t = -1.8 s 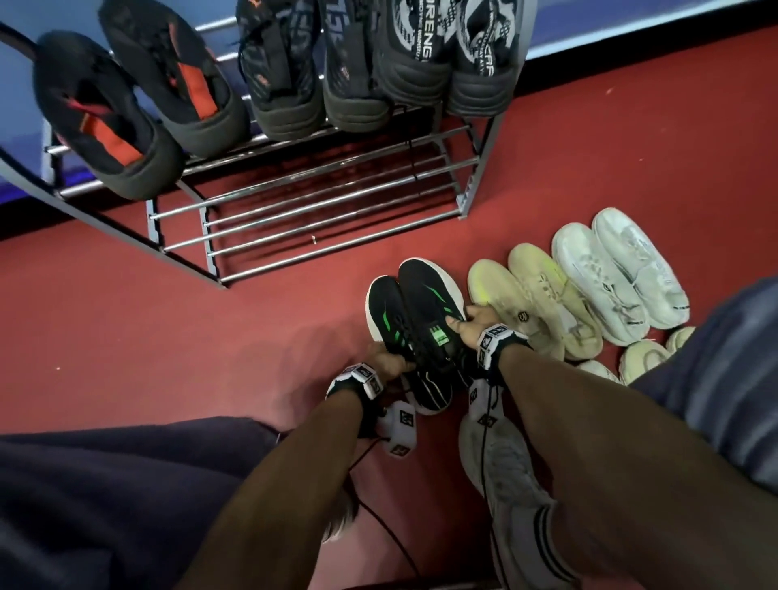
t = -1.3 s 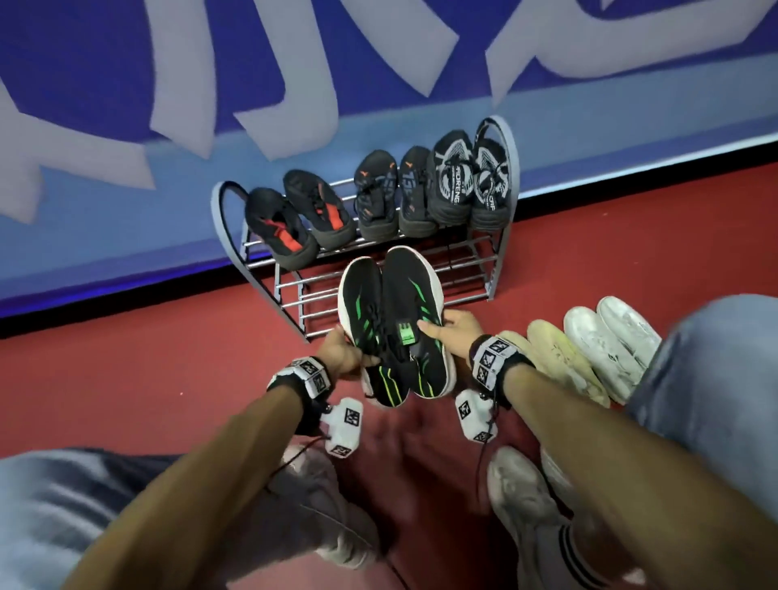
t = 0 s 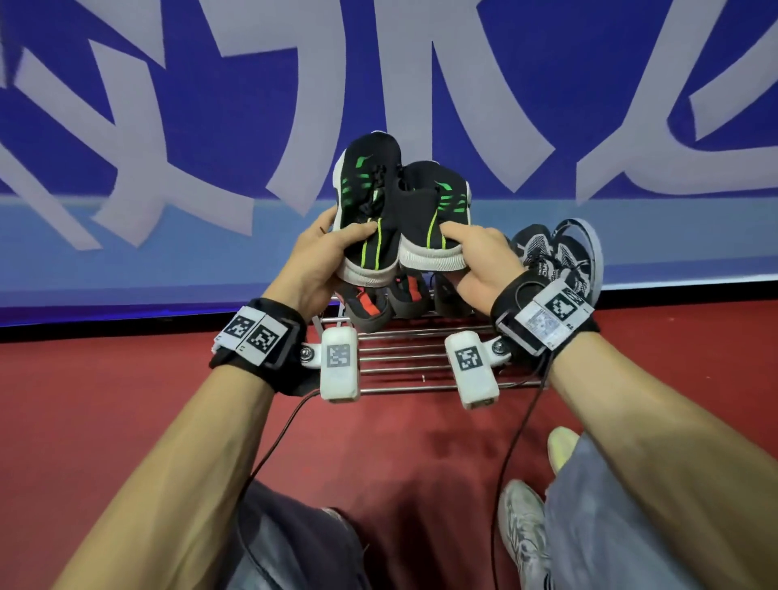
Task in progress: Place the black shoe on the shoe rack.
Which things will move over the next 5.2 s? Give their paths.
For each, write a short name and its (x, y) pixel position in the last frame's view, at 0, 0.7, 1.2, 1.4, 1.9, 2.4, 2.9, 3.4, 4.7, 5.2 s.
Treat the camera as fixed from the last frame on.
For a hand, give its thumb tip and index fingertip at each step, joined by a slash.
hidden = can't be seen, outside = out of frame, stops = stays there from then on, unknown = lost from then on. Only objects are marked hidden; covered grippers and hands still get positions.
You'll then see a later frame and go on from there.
pair of black sneakers with green stripes: (399, 210) (409, 183) (413, 178) (416, 171) (378, 218) (299, 336) (310, 401) (407, 364) (381, 348) (380, 349)
left hand: (375, 230)/(370, 213) (360, 193)/(381, 204) (363, 183)/(387, 195) (394, 208)/(395, 197) (398, 303)/(384, 291) (327, 411)/(322, 391) (310, 466)/(311, 446) (396, 416)/(396, 408) (369, 367)/(360, 345) (375, 368)/(359, 352)
right hand: (431, 236)/(427, 231) (450, 220)/(452, 174) (457, 219)/(459, 179) (461, 223)/(464, 178) (441, 235)/(440, 216) (343, 347)/(340, 326) (331, 410)/(329, 391) (429, 381)/(424, 370) (400, 335)/(406, 339) (403, 341)/(413, 341)

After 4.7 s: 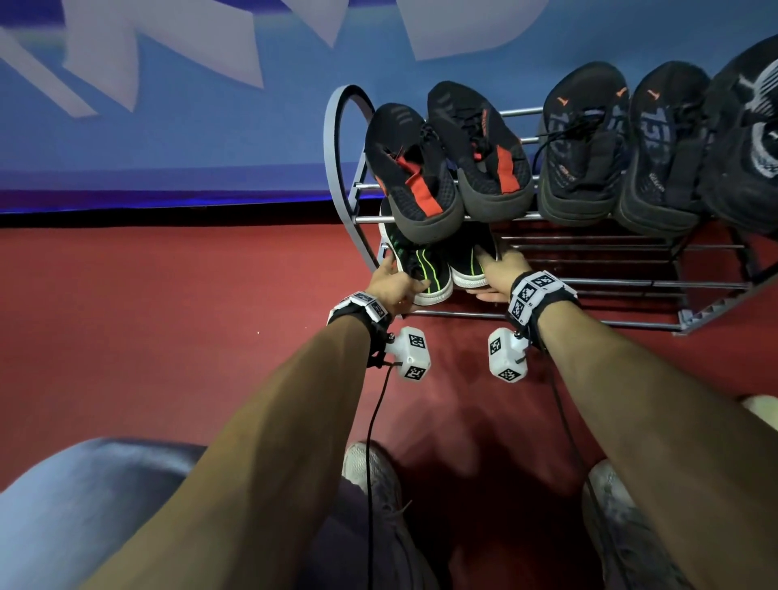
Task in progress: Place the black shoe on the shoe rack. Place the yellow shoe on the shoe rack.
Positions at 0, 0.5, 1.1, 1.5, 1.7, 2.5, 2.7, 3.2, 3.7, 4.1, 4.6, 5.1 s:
pair of pale yellow sneakers: (750, 459) (750, 459) (750, 459) (750, 459) (750, 459) (750, 459) (750, 459) (750, 459) outside (751, 484) (712, 481) (750, 448)
left hand: (423, 290)/(413, 257) (431, 290)/(411, 266) (409, 278)/(401, 254) (421, 277)/(407, 269) (428, 283)/(422, 293) outside outside outside/(758, 487) (712, 503)/(678, 503) (708, 494)/(670, 488) (651, 480)/(639, 466) (683, 481)/(665, 443)
right hand: (472, 246)/(480, 252) (475, 256)/(489, 256) (479, 258)/(483, 244) (492, 263)/(505, 252) (456, 292)/(477, 292) unknown

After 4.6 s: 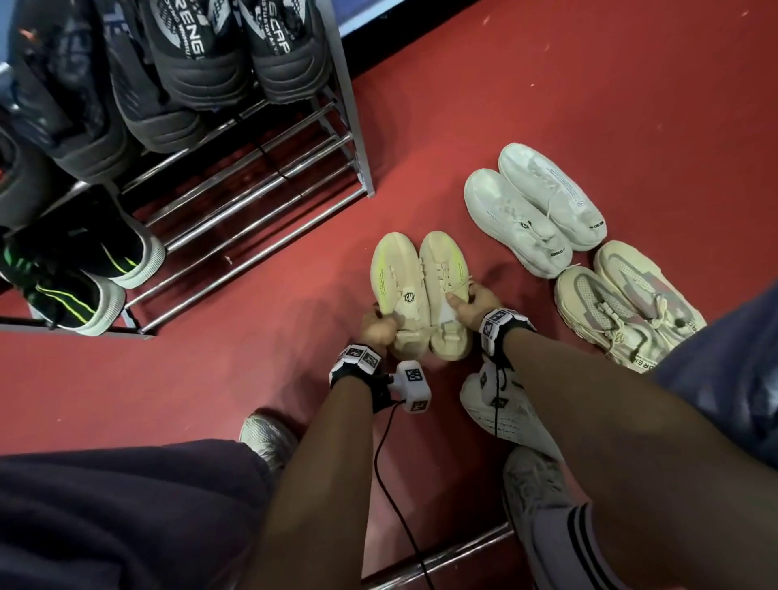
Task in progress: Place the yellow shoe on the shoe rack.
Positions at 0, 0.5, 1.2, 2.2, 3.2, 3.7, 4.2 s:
pair of pale yellow sneakers: (422, 293) (413, 258) outside hidden (31, 445) (141, 297) (184, 203)
left hand: (402, 318)/(396, 312) (407, 307)/(388, 288) outside unknown
right hand: (446, 296)/(459, 293) (451, 263)/(458, 251) outside outside (155, 420)/(144, 401) (238, 303)/(239, 277) (226, 207)/(247, 185)

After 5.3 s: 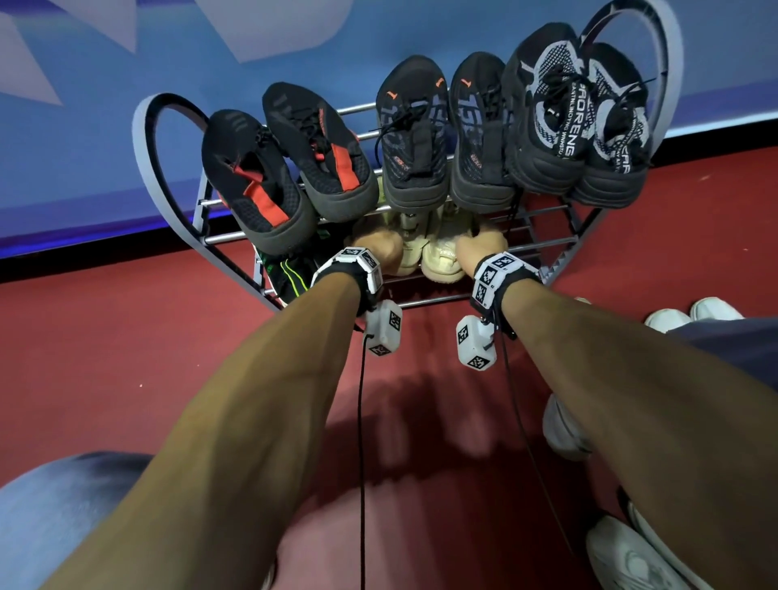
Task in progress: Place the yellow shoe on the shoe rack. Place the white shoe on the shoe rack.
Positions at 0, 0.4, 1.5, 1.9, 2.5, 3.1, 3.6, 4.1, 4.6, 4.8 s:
pair of white perforated sneakers: (644, 550) (644, 550) (644, 550) (644, 550) (644, 550) (644, 550) outside (657, 572) (583, 499) (593, 499)
left hand: (392, 241)/(388, 250) (406, 240)/(390, 250) (384, 255)/(364, 252) (157, 88)/(203, 94) outside outside (666, 582)/(640, 576) (619, 572)/(615, 563) (571, 525)/(550, 511) (578, 535)/(571, 516)
right hand: (467, 238)/(465, 231) (461, 238)/(468, 237) (430, 244)/(443, 247) (531, 90)/(508, 69) (650, 38)/(633, 28) outside (723, 563)/(740, 539) (714, 554)/(733, 555) (631, 537)/(642, 526) (649, 530)/(643, 525)

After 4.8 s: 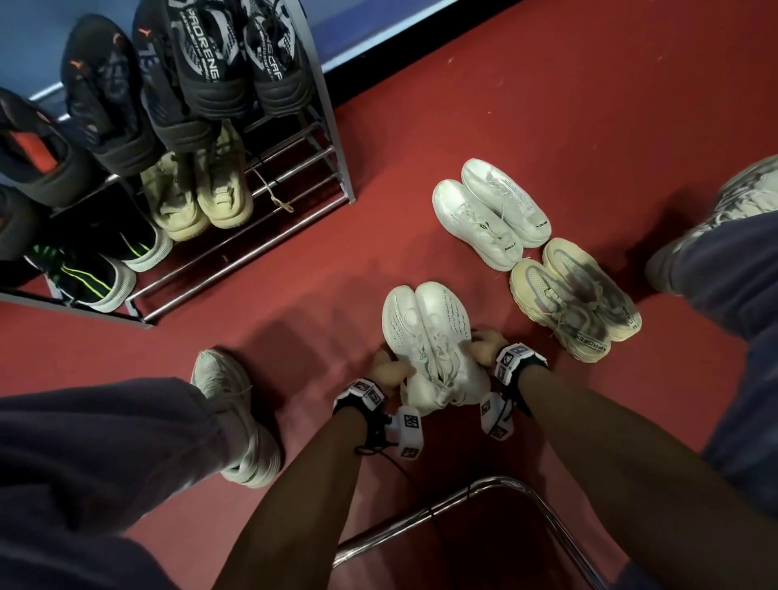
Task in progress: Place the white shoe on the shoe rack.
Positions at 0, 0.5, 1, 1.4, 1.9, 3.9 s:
pair of white perforated sneakers: (433, 344) (366, 202) outside outside outside (284, 163)
left hand: (415, 371)/(412, 362) (348, 243)/(326, 216) outside outside outside (248, 165)/(255, 170)
right hand: (460, 344)/(460, 344) (414, 218)/(407, 211) (280, 17)/outside outside (83, 101)/(97, 23) (310, 138)/(320, 147)

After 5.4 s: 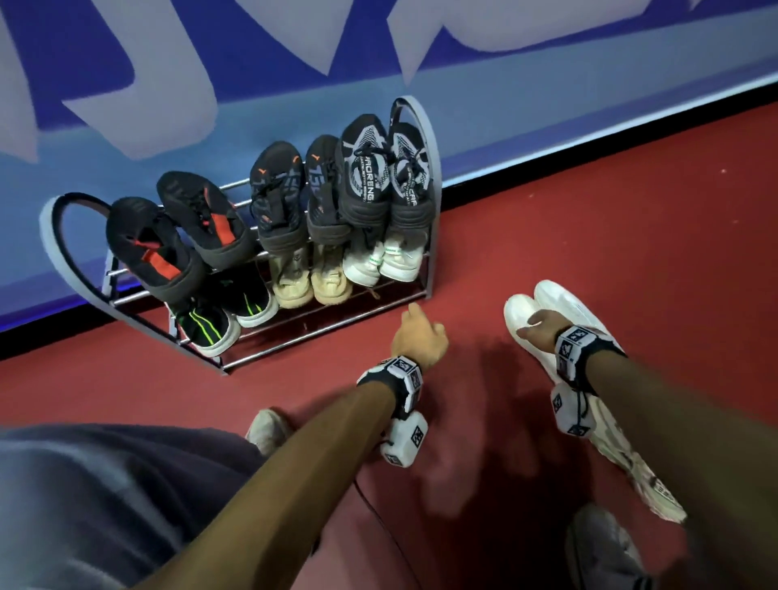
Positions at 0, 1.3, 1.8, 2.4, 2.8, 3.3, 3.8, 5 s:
pair of plain white sneakers: (553, 319) (530, 339) (523, 350) (510, 350) (515, 343) (533, 265) (295, 41) (35, 228)
left hand: (437, 323)/(421, 318) (508, 345)/(486, 353) (496, 353)/(488, 364) (492, 360)/(484, 362) (489, 359)/(486, 353) (508, 299)/(492, 293) (249, 127)/(235, 106) (51, 317)/(51, 305)
right hand: (516, 330)/(530, 324) (534, 367)/(550, 375) (550, 353)/(555, 369) (539, 356)/(554, 356) (548, 356)/(553, 359) (582, 265)/(577, 289) (396, 60)/(389, 72) (95, 189)/(91, 163)

